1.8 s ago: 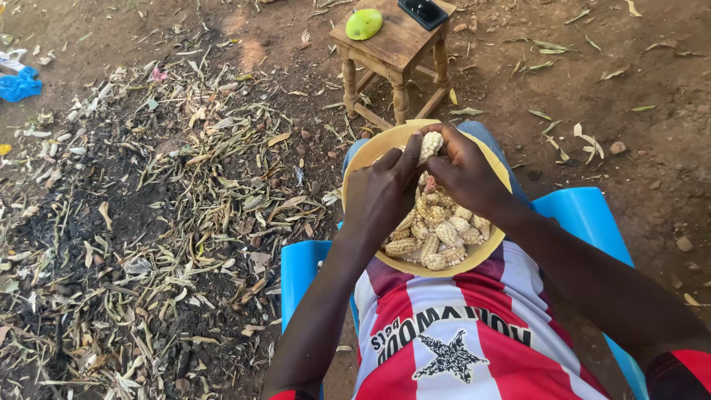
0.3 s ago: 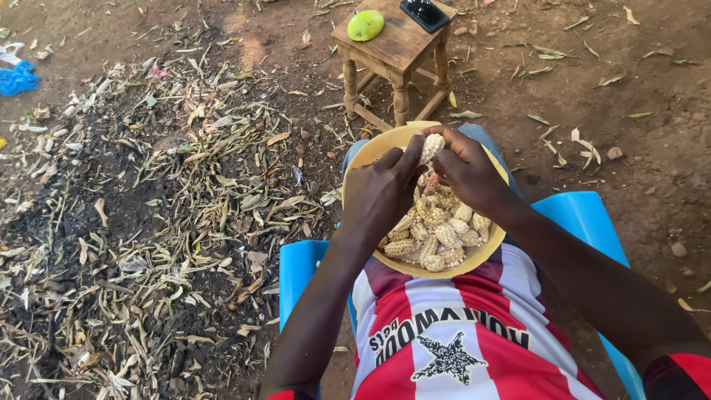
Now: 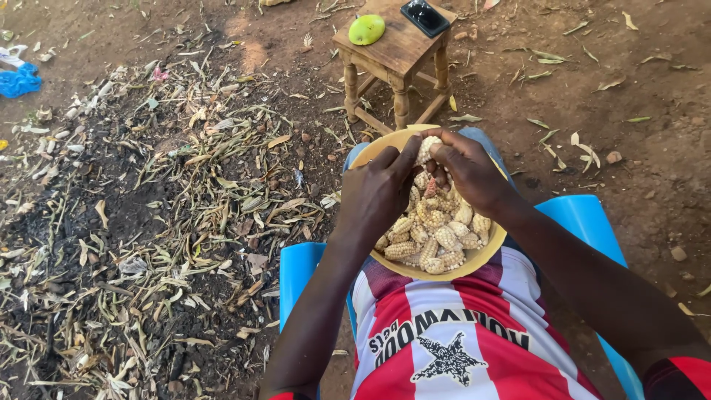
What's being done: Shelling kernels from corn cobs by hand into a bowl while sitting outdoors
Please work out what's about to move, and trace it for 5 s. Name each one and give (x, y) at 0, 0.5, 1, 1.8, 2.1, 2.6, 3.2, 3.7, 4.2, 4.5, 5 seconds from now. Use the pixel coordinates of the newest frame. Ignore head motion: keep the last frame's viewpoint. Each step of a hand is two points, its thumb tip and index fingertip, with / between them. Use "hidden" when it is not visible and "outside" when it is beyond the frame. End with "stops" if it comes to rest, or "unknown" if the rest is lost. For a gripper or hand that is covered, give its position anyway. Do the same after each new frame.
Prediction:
right hand: (435, 149)/(417, 137) (440, 156)/(420, 136) (439, 152)/(413, 131) (443, 148)/(417, 131) (442, 151)/(417, 132) (444, 150)/(418, 133) (450, 151)/(426, 132) (453, 154)/(426, 131) (440, 153)/(414, 129) stops

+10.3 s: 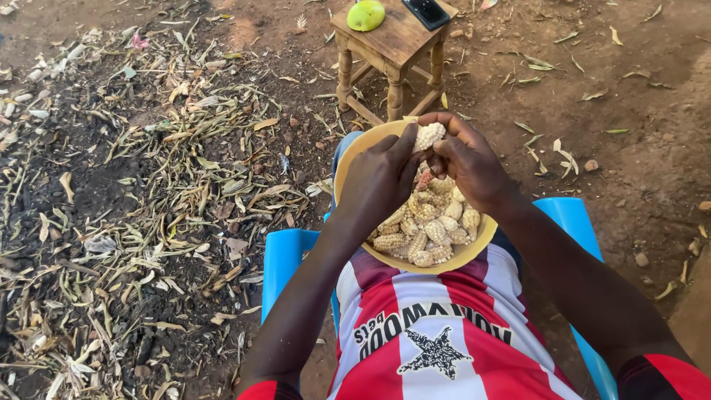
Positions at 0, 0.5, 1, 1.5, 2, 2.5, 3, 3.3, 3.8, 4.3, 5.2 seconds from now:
left hand: (422, 157)/(415, 128) (420, 161)/(417, 131) (418, 162)/(417, 131) (418, 162)/(418, 129) (414, 162)/(419, 127) (418, 161)/(422, 124) (419, 157)/(428, 123) (423, 160)/(434, 125) (420, 157)/(428, 122) stops

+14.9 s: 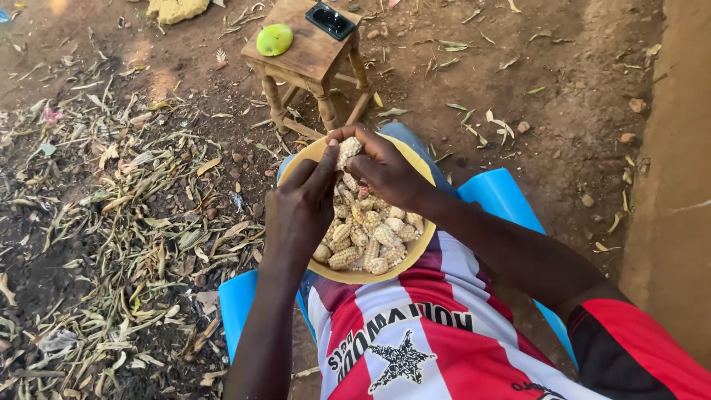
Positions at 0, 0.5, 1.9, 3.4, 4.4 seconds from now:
small white corn cob: (348, 152) (347, 151) (348, 151) (348, 151) (356, 165)
left hand: (334, 175)/(339, 143) (333, 176)/(335, 149) (337, 177)/(339, 146) (331, 177)/(333, 150) (346, 185)/(336, 169)
right hand: (353, 165)/(331, 137) (360, 165)/(337, 139) (347, 173)/(332, 140) (339, 161)/(329, 149) (342, 175)/(342, 155)

